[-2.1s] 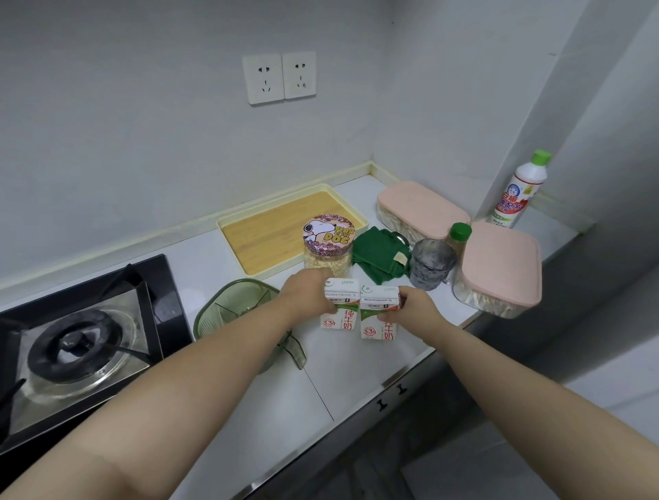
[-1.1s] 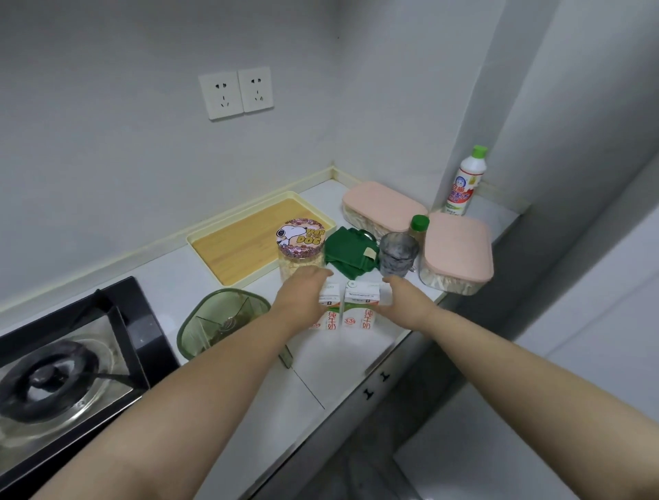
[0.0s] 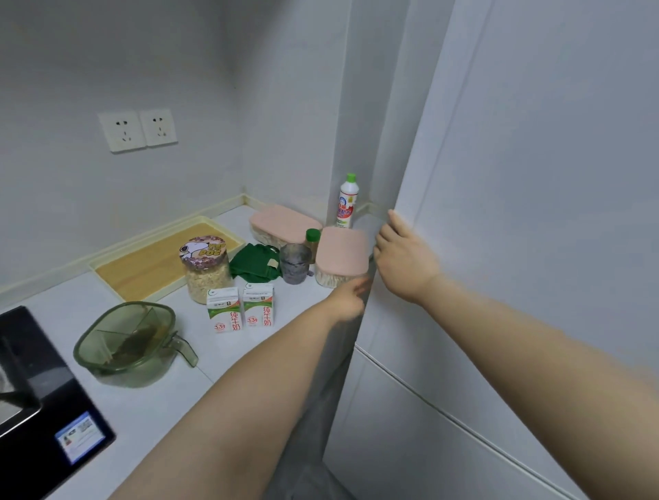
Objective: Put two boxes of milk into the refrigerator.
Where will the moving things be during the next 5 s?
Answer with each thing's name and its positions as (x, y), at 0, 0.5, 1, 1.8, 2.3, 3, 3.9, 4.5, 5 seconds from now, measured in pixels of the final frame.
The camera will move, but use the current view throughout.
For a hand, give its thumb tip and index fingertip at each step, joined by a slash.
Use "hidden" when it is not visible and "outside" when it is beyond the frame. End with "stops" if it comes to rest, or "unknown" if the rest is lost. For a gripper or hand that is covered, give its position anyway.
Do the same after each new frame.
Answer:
white and green milk carton: (224, 310) (224, 310) (224, 310) (224, 310) (224, 310) (231, 309) (261, 319) (384, 317) (472, 294)
white and green milk carton: (258, 306) (258, 306) (258, 306) (258, 306) (258, 306) (260, 309) (297, 331) (427, 333) (521, 322)
white upper refrigerator door: (535, 216) (537, 213) (535, 246) outside stops
left hand: (357, 309)/(369, 283) (366, 315)/(365, 297) (331, 370)/(336, 349) (149, 389)/(159, 380) (194, 317)/(210, 293) (217, 308)/(223, 294) (252, 312)/(261, 297) (385, 307)/(382, 295) (473, 278)/(475, 264)
right hand: (398, 267)/(403, 257) (382, 266)/(382, 254) (334, 311)/(336, 312) (249, 417)/(261, 415) (260, 311)/(263, 293) (269, 299)/(270, 289) (304, 318)/(305, 313) (429, 304)/(441, 298) (528, 288)/(545, 285)

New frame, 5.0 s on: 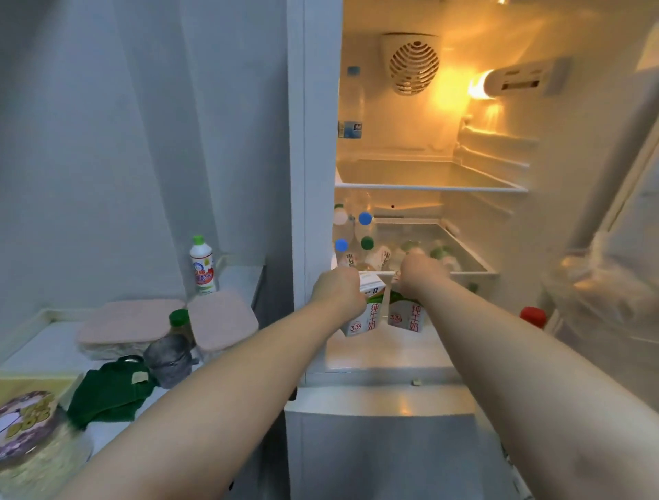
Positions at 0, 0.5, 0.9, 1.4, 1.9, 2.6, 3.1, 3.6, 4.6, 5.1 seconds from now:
white and green milk carton: (366, 304) (376, 290) (379, 250) (375, 244) (367, 246) (359, 242) stops
white and green milk carton: (406, 307) (439, 297) (417, 253) (400, 244) (398, 244) (386, 242) stops
left hand: (361, 290)/(356, 278) (369, 277)/(367, 268) (370, 250)/(367, 235) (364, 244)/(365, 216) (358, 254)/(354, 236) (351, 248)/(350, 230) (355, 263)/(352, 249) (338, 362)/(351, 346) outside outside
right hand: (398, 279)/(406, 271) (435, 271)/(442, 271) (430, 233)/(424, 233) (411, 231)/(397, 220) (400, 250)/(400, 238) (387, 249)/(387, 236) (393, 265)/(399, 256) (410, 348)/(406, 331) outside outside

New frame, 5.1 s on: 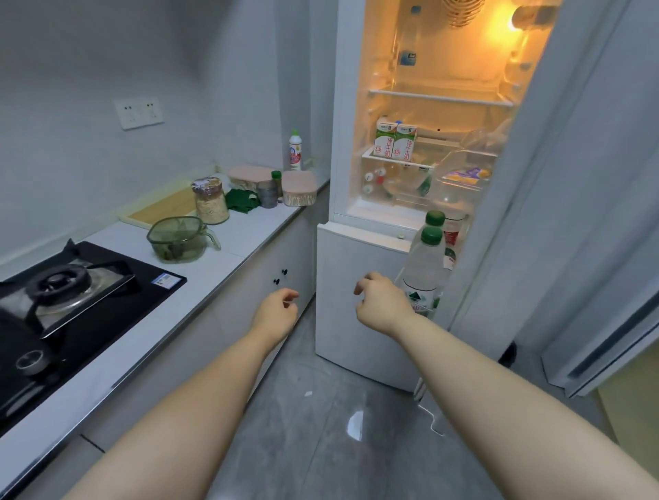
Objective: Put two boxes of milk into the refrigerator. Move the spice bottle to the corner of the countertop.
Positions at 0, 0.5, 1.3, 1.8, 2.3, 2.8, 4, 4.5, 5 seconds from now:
white upper refrigerator door: (510, 196) (462, 162) (436, 142) (427, 133) (415, 131) (413, 141) (399, 138) (387, 200) (387, 200)
left hand: (290, 304)/(296, 293) (273, 316)/(285, 305) (322, 255)/(318, 250) (309, 194)/(307, 192) (310, 179)/(306, 182) (321, 165)/(316, 173) (316, 170)/(317, 175) (253, 190)/(259, 190) (243, 194)/(244, 190)
right hand: (365, 301)/(358, 293) (361, 282)/(354, 269) (338, 239)/(337, 210) (319, 163)/(316, 158) (311, 136)/(308, 133) (318, 132)/(315, 130) (322, 127)/(319, 128) (281, 177)/(278, 173) (261, 185)/(268, 176)

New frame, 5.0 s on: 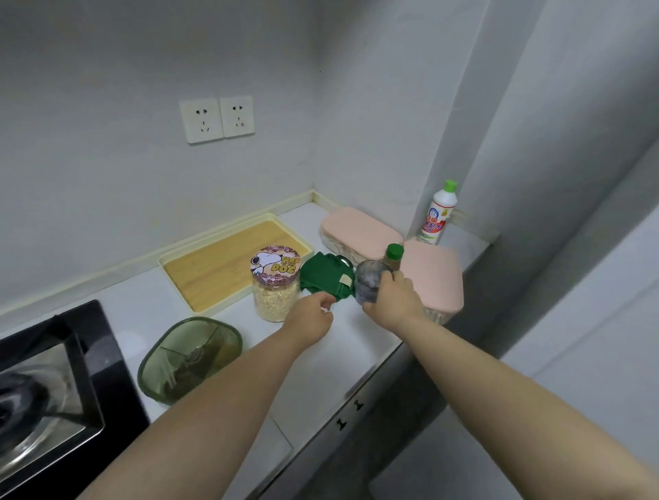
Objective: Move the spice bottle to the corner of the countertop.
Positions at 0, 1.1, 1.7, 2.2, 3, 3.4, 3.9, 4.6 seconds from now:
gray translucent cup: (370, 280) (373, 281) (371, 284) (353, 277) outside hidden hidden hidden
spice bottle with green cap: (393, 259) (393, 259) (393, 259) (382, 250) outside hidden hidden hidden
left hand: (326, 310)/(332, 295) (378, 297)/(367, 254) (373, 295)/(367, 259) (361, 293)/(347, 251) outside unknown
right hand: (364, 300)/(382, 279) (394, 252)/(403, 243) (387, 248)/(397, 252) (380, 236)/(389, 237) outside/(38, 438) unknown

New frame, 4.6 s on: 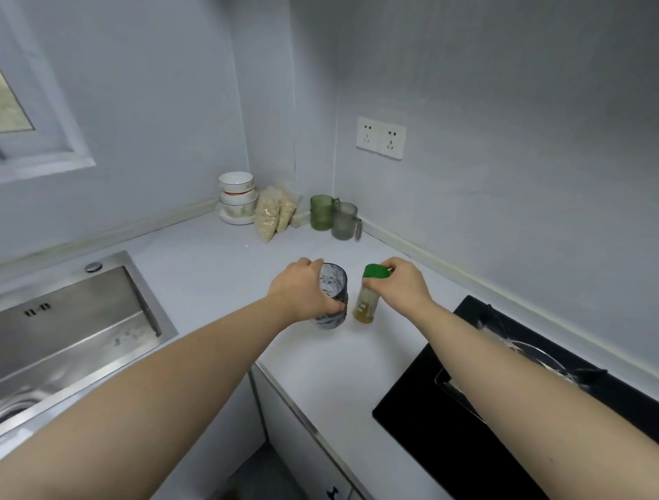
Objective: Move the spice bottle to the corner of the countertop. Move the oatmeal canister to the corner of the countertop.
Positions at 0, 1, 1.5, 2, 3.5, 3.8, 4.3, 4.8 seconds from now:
gray translucent cup: (329, 295) (293, 224) (309, 223) (310, 223) (300, 223) (300, 223) (300, 223) hidden
spice bottle with green cap: (370, 293) (318, 228) (327, 224) (326, 225) hidden (319, 226) (319, 226) hidden
left hand: (343, 300)/(323, 257) (299, 232)/(298, 209) (312, 232)/(312, 209) (313, 233)/(313, 208) (325, 218)/(334, 188) (356, 236)/(368, 199) (488, 339)/(514, 285) outside
right hand: (364, 278)/(375, 272) (317, 225)/(329, 222) (325, 224)/(334, 219) (325, 225)/(331, 218) (341, 213)/(358, 193) (372, 235)/(398, 211) (520, 342)/(577, 313) outside

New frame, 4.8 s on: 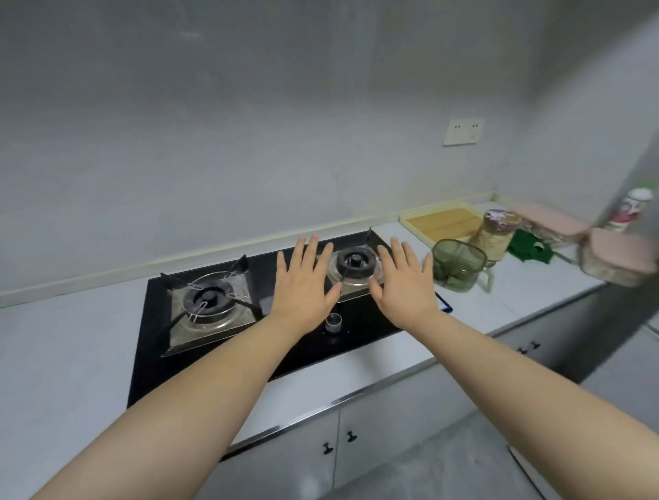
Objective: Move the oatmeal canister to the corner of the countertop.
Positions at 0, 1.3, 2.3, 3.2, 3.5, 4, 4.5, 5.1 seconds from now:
oatmeal canister with Snoopy lid: (494, 234) (494, 234) (498, 232) (505, 206) (490, 198) (458, 201) (385, 242) (256, 301)
left hand: (340, 279)/(328, 238) (486, 222)/(483, 201) (494, 245)/(485, 224) (508, 206)/(491, 200) (491, 192)/(476, 191) (457, 194)/(443, 194) (379, 234)/(370, 233) (245, 291)/(240, 293)
right hand: (370, 275)/(382, 243) (508, 223)/(519, 206) (505, 246)/(493, 228) (513, 205)/(493, 205) (491, 198)/(484, 194) (462, 193)/(445, 197) (391, 231)/(373, 234) (261, 286)/(243, 292)

